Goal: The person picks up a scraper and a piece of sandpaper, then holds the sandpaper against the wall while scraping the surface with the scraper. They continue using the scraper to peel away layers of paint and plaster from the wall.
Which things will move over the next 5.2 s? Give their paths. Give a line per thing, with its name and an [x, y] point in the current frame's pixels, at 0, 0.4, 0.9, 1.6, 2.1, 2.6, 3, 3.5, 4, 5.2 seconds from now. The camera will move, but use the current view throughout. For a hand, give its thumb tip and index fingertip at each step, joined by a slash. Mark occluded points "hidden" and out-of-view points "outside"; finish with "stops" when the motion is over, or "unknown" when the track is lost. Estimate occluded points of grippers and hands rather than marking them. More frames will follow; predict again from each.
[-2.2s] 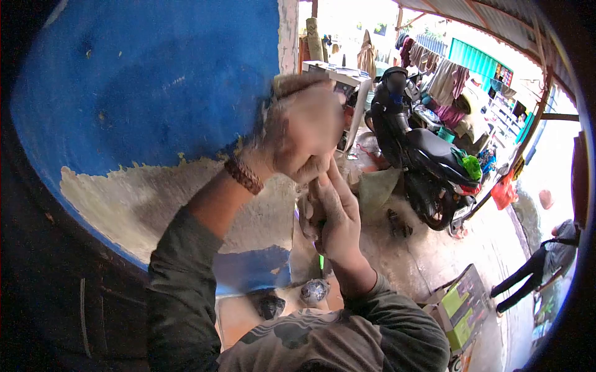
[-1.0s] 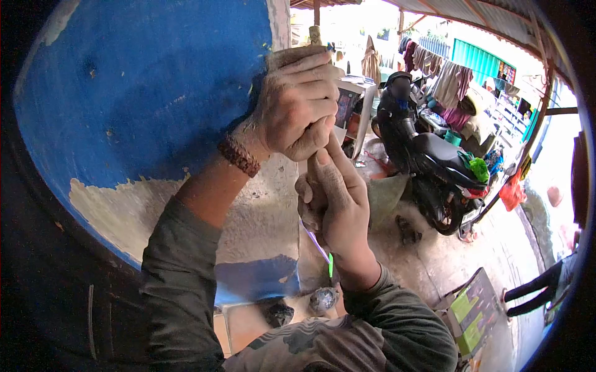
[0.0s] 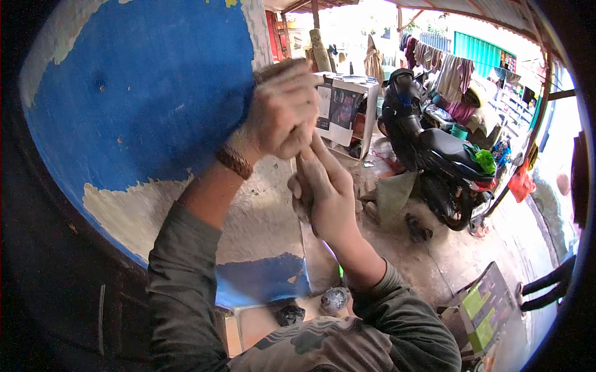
metal scraper with wooden handle: [296, 130] [292, 105] [286, 79] [287, 64] [292, 51] [287, 28] [288, 30] [285, 31] [278, 11] [299, 247]
left hand: [319, 113]/[306, 105] [314, 93]/[304, 85] [311, 67]/[297, 64] [311, 44]/[298, 42] [316, 28]/[303, 28] [310, 5]/[297, 9] [309, 8]/[297, 10] [308, 2]/[299, 0] outside [240, 346]/[235, 346]
right hand: [307, 147]/[303, 118] [304, 122]/[300, 97] [295, 103]/[293, 77] [299, 70]/[289, 51] [302, 53]/[288, 39] [299, 33]/[284, 16] [299, 31]/[288, 15] [294, 29]/[284, 16] [291, 11]/[274, 13] [311, 275]/[309, 257]

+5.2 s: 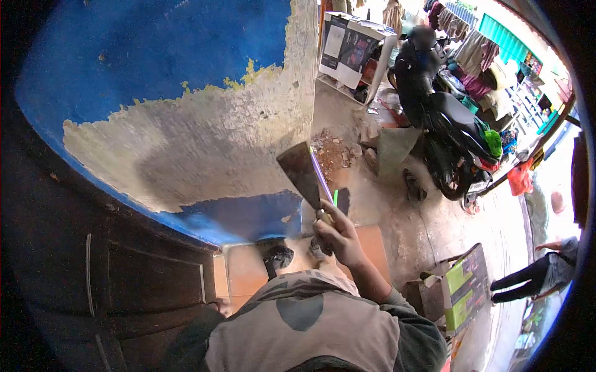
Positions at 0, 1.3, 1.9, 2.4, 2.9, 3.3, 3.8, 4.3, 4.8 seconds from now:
metal scraper with wooden handle: [307, 186] [310, 133] [308, 139] [314, 114] [307, 131] [310, 123] [313, 109] [315, 99] [314, 111]
left hand: [228, 289]/[223, 289] [305, 135]/[315, 131] [321, 149]/[321, 133] [325, 138]/[327, 117] [320, 146]/[320, 125] [324, 133]/[325, 118] [324, 123]/[330, 101] [331, 118]/[333, 92] [331, 117]/[334, 96]
right hand: [320, 220]/[317, 199] [319, 163]/[299, 148] [321, 161]/[310, 142] [325, 147]/[310, 131] [319, 157]/[305, 138] [323, 147]/[314, 126] [326, 132]/[318, 108] stops

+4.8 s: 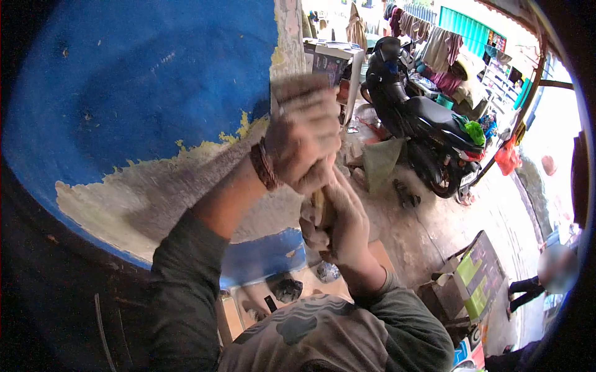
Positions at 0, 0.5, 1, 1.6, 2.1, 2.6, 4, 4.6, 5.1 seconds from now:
metal scraper with wooden handle: [312, 156] [312, 139] [312, 136] [315, 135] [312, 138] [310, 118] [309, 126] [310, 110] [308, 123]
left hand: [329, 160]/[328, 138] [333, 151]/[332, 129] [336, 147]/[333, 124] [335, 148]/[330, 129] [330, 144]/[324, 125] [327, 134]/[322, 115] [330, 143]/[321, 123] [328, 123]/[322, 104] [328, 125]/[318, 110]
right hand: [330, 171]/[312, 148] [337, 163]/[315, 138] [334, 162]/[313, 137] [339, 162]/[318, 136] [336, 158]/[310, 138] [335, 145]/[310, 124] [332, 153]/[312, 130] [332, 135]/[313, 113] [330, 143]/[311, 118]

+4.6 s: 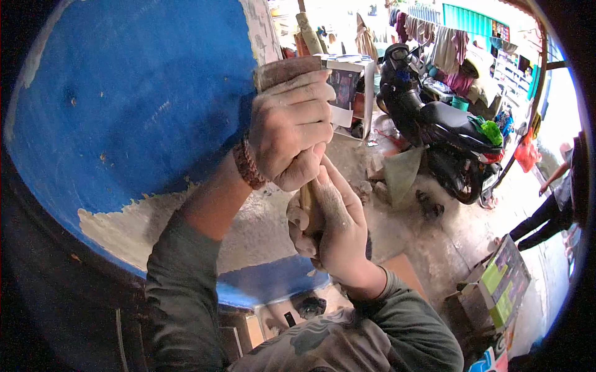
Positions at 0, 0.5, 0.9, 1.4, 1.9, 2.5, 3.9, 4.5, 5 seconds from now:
metal scraper with wooden handle: [300, 144] [298, 158] [299, 147] [296, 134] [293, 109] [295, 112] [352, 31] [321, 221] [295, 210]
left hand: [317, 156]/[312, 137] [317, 159]/[309, 143] [318, 153]/[310, 135] [320, 139]/[312, 122] [311, 100]/[301, 93] [321, 110]/[309, 96] outside [290, 236]/[291, 227] [274, 182]/[293, 189]
right hand: [322, 168]/[307, 145] [320, 177]/[305, 150] [321, 172]/[303, 144] [322, 158]/[296, 136] [320, 128]/[297, 105] [319, 130]/[295, 109] [359, 48]/[339, 38] [339, 252]/[325, 235] [311, 234]/[299, 216]

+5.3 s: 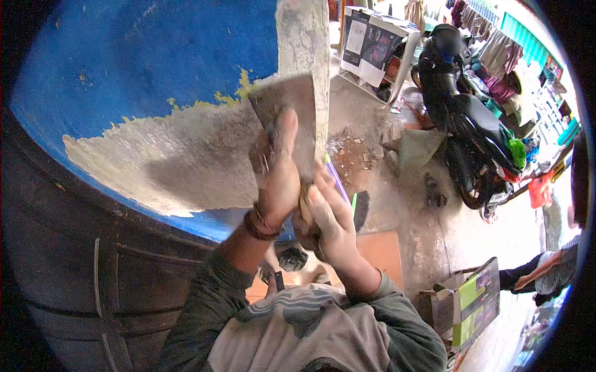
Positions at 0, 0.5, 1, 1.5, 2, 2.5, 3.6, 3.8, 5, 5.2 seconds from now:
metal scraper with wooden handle: [298, 153] [303, 147] [303, 140] [302, 145] [300, 115] [304, 132] [327, 122] [320, 119] [290, 140] [292, 141]
left hand: [288, 120]/[301, 129] [298, 99]/[305, 95] [298, 86]/[306, 95] [293, 76]/[307, 88] [300, 53]/[310, 53] [295, 51]/[306, 68] [279, 135]/[304, 151] [291, 189]/[317, 178] [288, 170]/[287, 167] [292, 169]/[289, 168]
right hand: [312, 200]/[305, 172] [318, 183]/[311, 153] [320, 181]/[313, 151] [318, 176]/[304, 153] [313, 160]/[296, 133] [316, 158]/[305, 131] [332, 156]/[307, 146] [326, 149]/[305, 155] [270, 94]/[263, 65] [269, 94]/[261, 66]

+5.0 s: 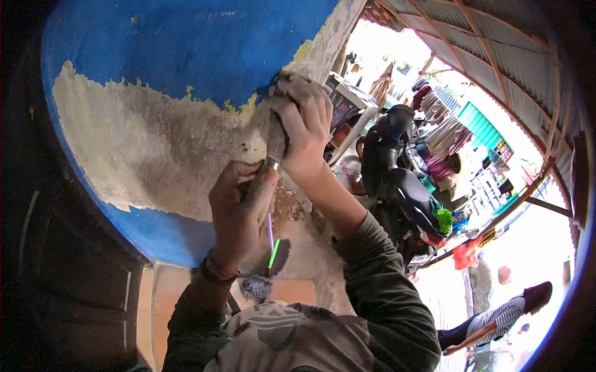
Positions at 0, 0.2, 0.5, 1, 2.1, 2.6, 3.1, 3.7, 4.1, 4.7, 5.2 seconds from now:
metal scraper with wooden handle: [275, 149] [276, 150] [281, 146] [290, 119] [282, 139] [286, 144] [284, 131] [278, 155] [294, 133] [294, 141] [299, 127]
left hand: [270, 167]/[266, 167] [272, 168]/[267, 169] [280, 167]/[272, 164] [284, 150]/[278, 152] [276, 164]/[271, 163] [281, 168]/[271, 170] [286, 165]/[277, 164] [276, 175]/[270, 178] [292, 161]/[286, 163] [293, 159]/[287, 162] [296, 151]/[291, 156]
right hand: [271, 116]/[275, 95] [270, 115]/[274, 95] [273, 113]/[280, 96] [280, 90]/[290, 78] [278, 100]/[286, 93] [280, 109]/[281, 100] [275, 106]/[280, 95] [270, 119]/[273, 109] [283, 103]/[290, 92] [285, 102]/[300, 97] [293, 91]/[307, 90]

